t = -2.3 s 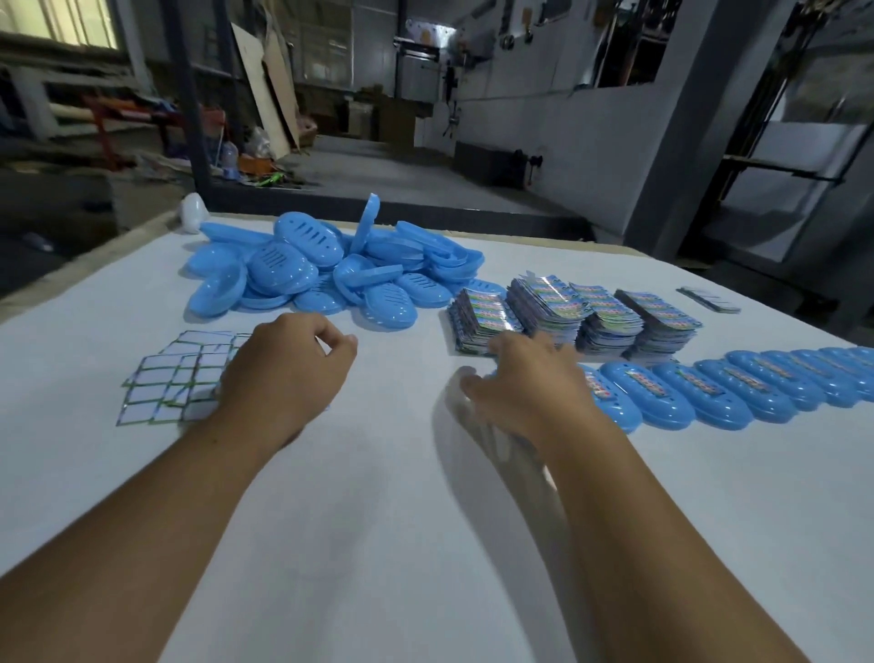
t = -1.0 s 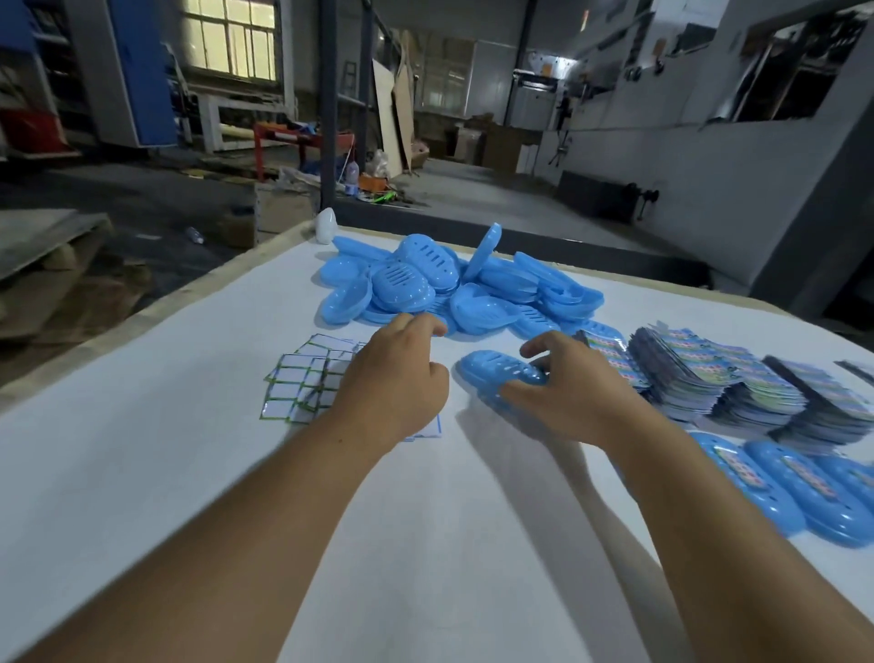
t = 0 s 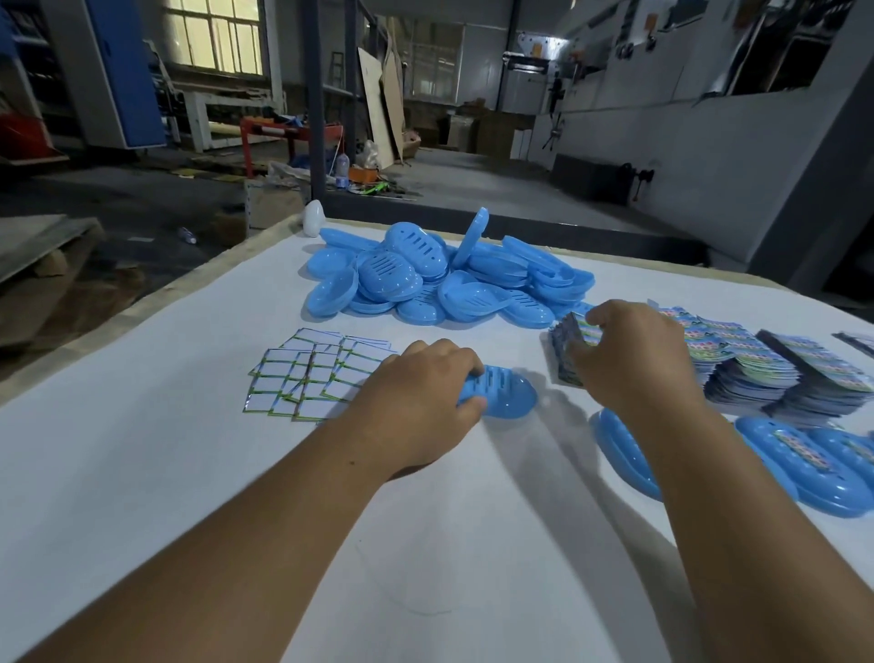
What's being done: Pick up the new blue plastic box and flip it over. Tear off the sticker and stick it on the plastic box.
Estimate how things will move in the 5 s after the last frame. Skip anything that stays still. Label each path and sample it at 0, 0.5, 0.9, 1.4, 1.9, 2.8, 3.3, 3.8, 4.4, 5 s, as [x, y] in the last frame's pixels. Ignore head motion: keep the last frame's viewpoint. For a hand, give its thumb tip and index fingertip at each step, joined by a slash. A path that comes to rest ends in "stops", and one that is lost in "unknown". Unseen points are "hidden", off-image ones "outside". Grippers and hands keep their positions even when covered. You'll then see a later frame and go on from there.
sheet of colorful stickers: [584, 329] [587, 328] [452, 344] [469, 354] [490, 362] [493, 374] [399, 396] [379, 406] hidden hidden
small colorful sticker: hidden hidden hidden [469, 316] [488, 322] [492, 333] [502, 335] [494, 349] [486, 354] [484, 349]
left hand: [484, 387]/[482, 360] [492, 369]/[485, 365] [434, 325]/[444, 351] [451, 332]/[437, 315] [457, 324]/[466, 343] [469, 330]/[471, 353] [386, 319]/[376, 343] [403, 331]/[394, 344] [487, 343]/[487, 356] [475, 333]/[470, 339]
right hand: [580, 335]/[592, 340] [612, 325]/[612, 344] [475, 351]/[464, 360] [489, 321]/[495, 296] [508, 315]/[524, 289] [504, 326]/[507, 356] [516, 327]/[512, 346] [504, 340]/[506, 359] [489, 348]/[504, 367] [495, 343]/[510, 376]

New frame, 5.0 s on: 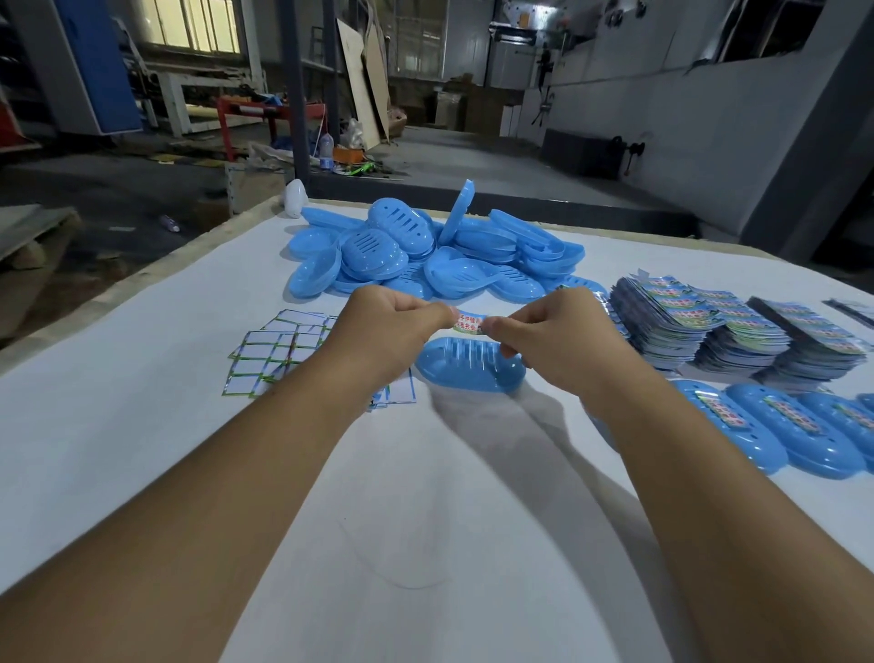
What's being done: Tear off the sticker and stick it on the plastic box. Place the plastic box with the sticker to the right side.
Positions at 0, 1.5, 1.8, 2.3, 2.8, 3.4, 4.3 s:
blue slotted plastic soap box: [471, 365] [475, 370] [475, 370] [474, 367] [463, 360] [540, 421] [624, 445]
small colorful sticker: [468, 323] [472, 348] [475, 347] [473, 348] [470, 349] hidden hidden
left hand: [458, 306]/[454, 312] [460, 335]/[442, 361] [462, 334]/[440, 349] [464, 332]/[427, 319] [417, 283]/[409, 298] [414, 287]/[399, 292] [379, 290]/[370, 302]
right hand: [480, 316]/[496, 349] [483, 339]/[502, 364] [481, 342]/[511, 367] [481, 343]/[520, 362] [441, 378]/[448, 317] [491, 399]/[547, 391] [524, 369]/[551, 349]

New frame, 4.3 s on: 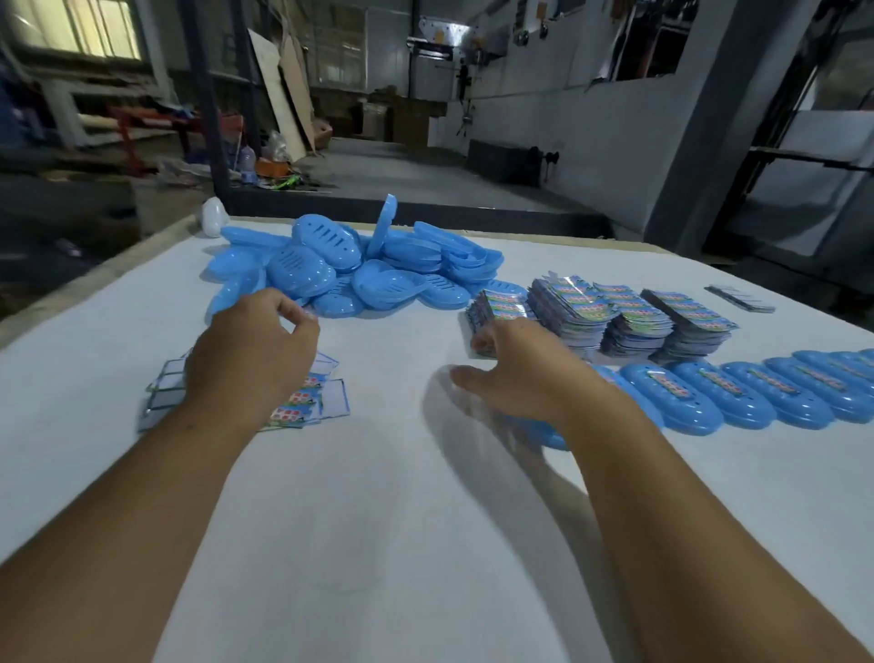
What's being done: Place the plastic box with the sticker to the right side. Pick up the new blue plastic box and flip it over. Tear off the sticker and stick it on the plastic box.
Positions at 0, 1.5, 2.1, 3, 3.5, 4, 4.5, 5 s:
blue slotted plastic soap box: [235, 291] [220, 274] [382, 356] [401, 377] stops
sheet of colorful stickers: [296, 402] [296, 402] [296, 402] [349, 348] [384, 343] [388, 341] [385, 343] [385, 348]
small colorful sticker: hidden hidden hidden [354, 333] [384, 327] [389, 328] hidden hidden
left hand: [303, 309]/[296, 321] [239, 288]/[246, 270] [337, 314]/[351, 339] [363, 301]/[347, 274] [357, 314]/[351, 286] [372, 315]/[360, 286] [384, 321]/[368, 292] [388, 325]/[378, 304]
right hand: [450, 371]/[475, 351] [415, 345]/[417, 323] [389, 383]/[394, 321] [373, 331]/[392, 315] [401, 325]/[429, 316] [394, 328]/[415, 331] [388, 322]/[390, 344] [393, 331]/[389, 352]

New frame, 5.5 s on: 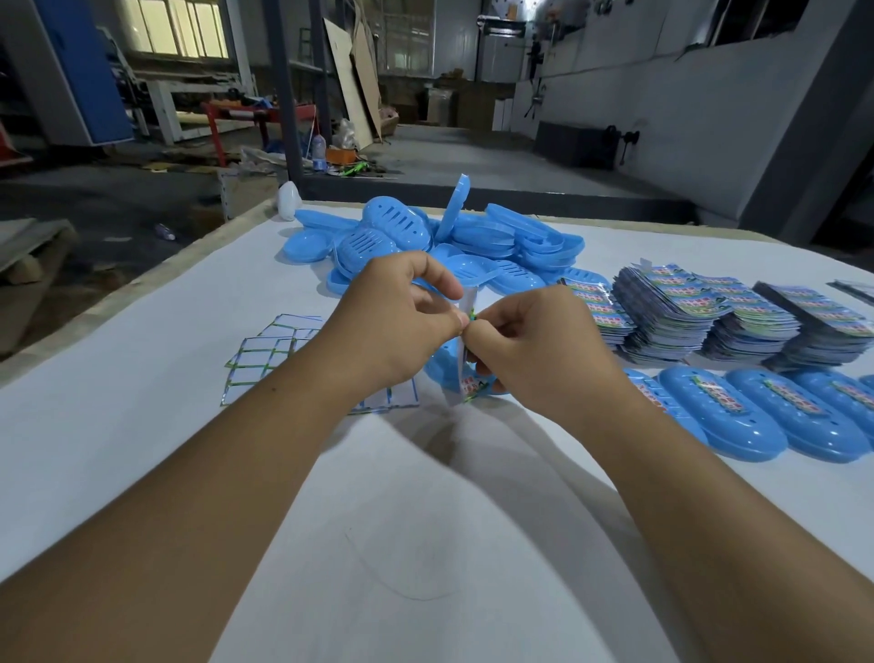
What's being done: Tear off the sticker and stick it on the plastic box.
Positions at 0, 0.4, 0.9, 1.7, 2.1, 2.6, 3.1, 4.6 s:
sheet of colorful stickers: [470, 344] [466, 348] [468, 354] [458, 334] [456, 317] [448, 304] [456, 317] [385, 402]
small colorful sticker: hidden hidden hidden [456, 320] [457, 300] [460, 288] [472, 298] [437, 328]
left hand: [466, 315]/[457, 300] [460, 316]/[452, 300] [456, 323]/[452, 308] [443, 300]/[434, 283] [418, 289]/[437, 289] [461, 290]/[457, 277] [471, 280]/[463, 294] [432, 291]/[410, 263]
right hand: [470, 324]/[485, 347] [471, 328]/[487, 351] [467, 328]/[487, 361] [485, 315]/[472, 321] [489, 304]/[483, 328] [474, 296]/[470, 312] [478, 293]/[469, 328] [451, 319]/[448, 342]

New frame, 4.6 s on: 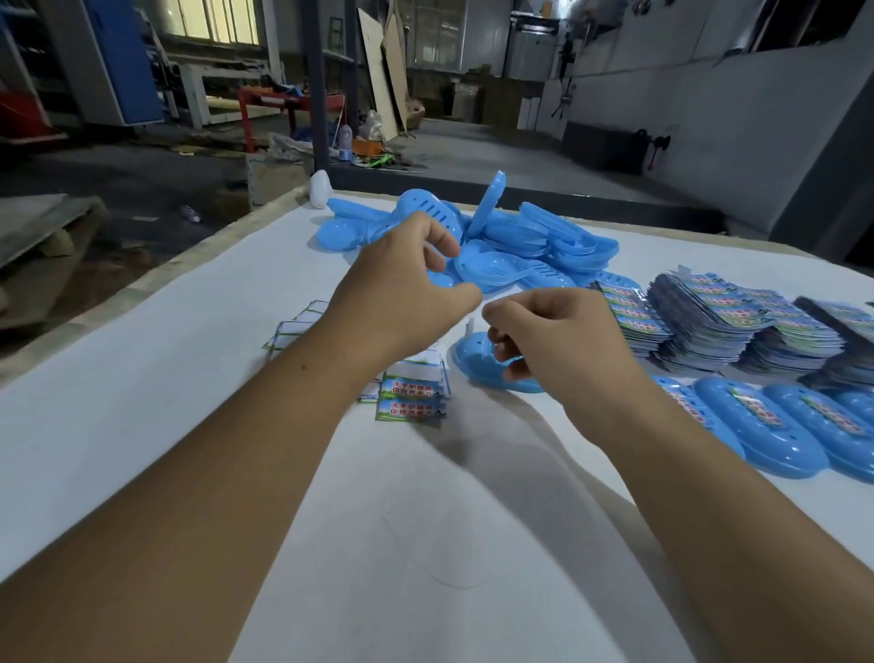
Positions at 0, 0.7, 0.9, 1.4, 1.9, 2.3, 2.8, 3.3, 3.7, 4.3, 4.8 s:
blue slotted plastic soap box: [494, 362] [494, 362] [494, 362] [494, 362] [494, 362] [494, 362] [494, 362] [494, 362] [494, 362] [514, 365] [516, 368]
small colorful sticker: [477, 323] [464, 314] [470, 313] [497, 301] [509, 307] [511, 312] [506, 344] [511, 338] [515, 336] [514, 344] [519, 348]
left hand: [475, 285]/[455, 256] [480, 285]/[473, 253] [489, 288]/[480, 266] [480, 302]/[471, 283] [486, 303]/[484, 288] [491, 307]/[482, 289] [498, 319]/[488, 308] [495, 323]/[473, 344] [499, 320]/[465, 342] [497, 328]/[468, 352] [499, 334]/[467, 353]
right hand: [491, 315]/[487, 338] [462, 316]/[470, 323] [471, 306]/[475, 318] [514, 291]/[521, 307] [526, 296]/[536, 312] [530, 303]/[539, 329] [528, 331]/[549, 354] [531, 326]/[543, 355] [534, 323]/[542, 347] [535, 333]/[556, 364] [536, 336]/[553, 361]

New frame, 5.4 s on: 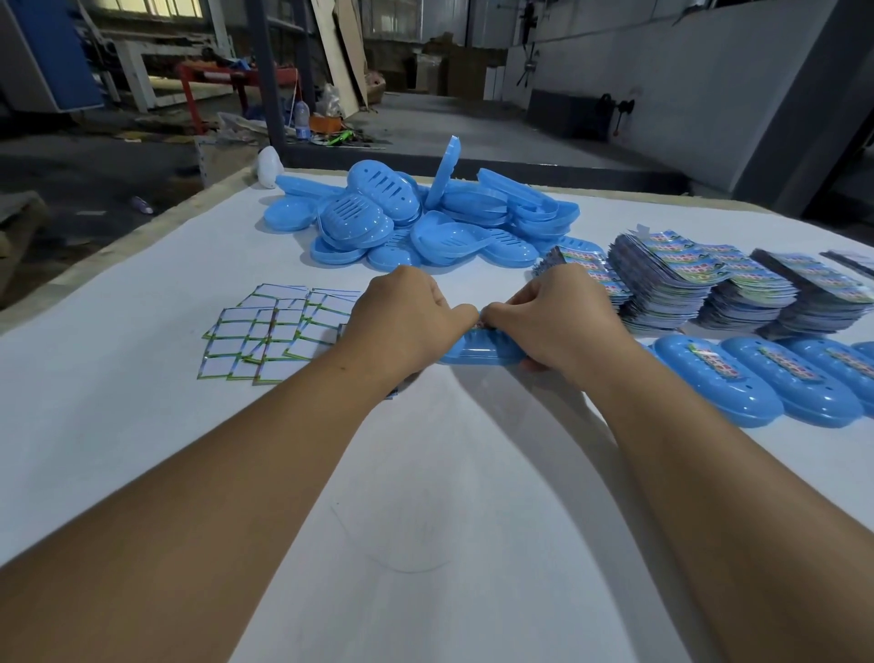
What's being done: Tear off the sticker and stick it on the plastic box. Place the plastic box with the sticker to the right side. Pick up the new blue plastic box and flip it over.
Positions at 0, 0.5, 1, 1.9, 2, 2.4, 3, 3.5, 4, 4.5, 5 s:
blue slotted plastic soap box: [481, 342] [478, 338] [482, 323] [586, 404] [583, 405] [645, 394] [653, 407] hidden hidden hidden hidden
blue slotted plastic soap box: [355, 220] [355, 220] [355, 220] [355, 220] [355, 220] [355, 220] [355, 220] [355, 220] [357, 223] [362, 235] [475, 331]
left hand: [468, 305]/[439, 323] [488, 324]/[465, 304] [482, 359]/[475, 292] [479, 327]/[463, 322] [476, 329]/[461, 325] [481, 334]/[474, 326] [395, 280]/[378, 299] [365, 265]/[341, 246] [419, 225]/[374, 193] [399, 232]/[397, 222] [466, 388]/[504, 229]
right hand: [490, 309]/[509, 335] [485, 302]/[504, 312] [482, 361]/[465, 280] [523, 389]/[596, 385] [525, 392]/[598, 387] [594, 388]/[638, 374] [507, 327]/[528, 312] [450, 350]/[460, 348] [446, 361]/[455, 349] [447, 358]/[455, 347] [479, 370]/[453, 267]

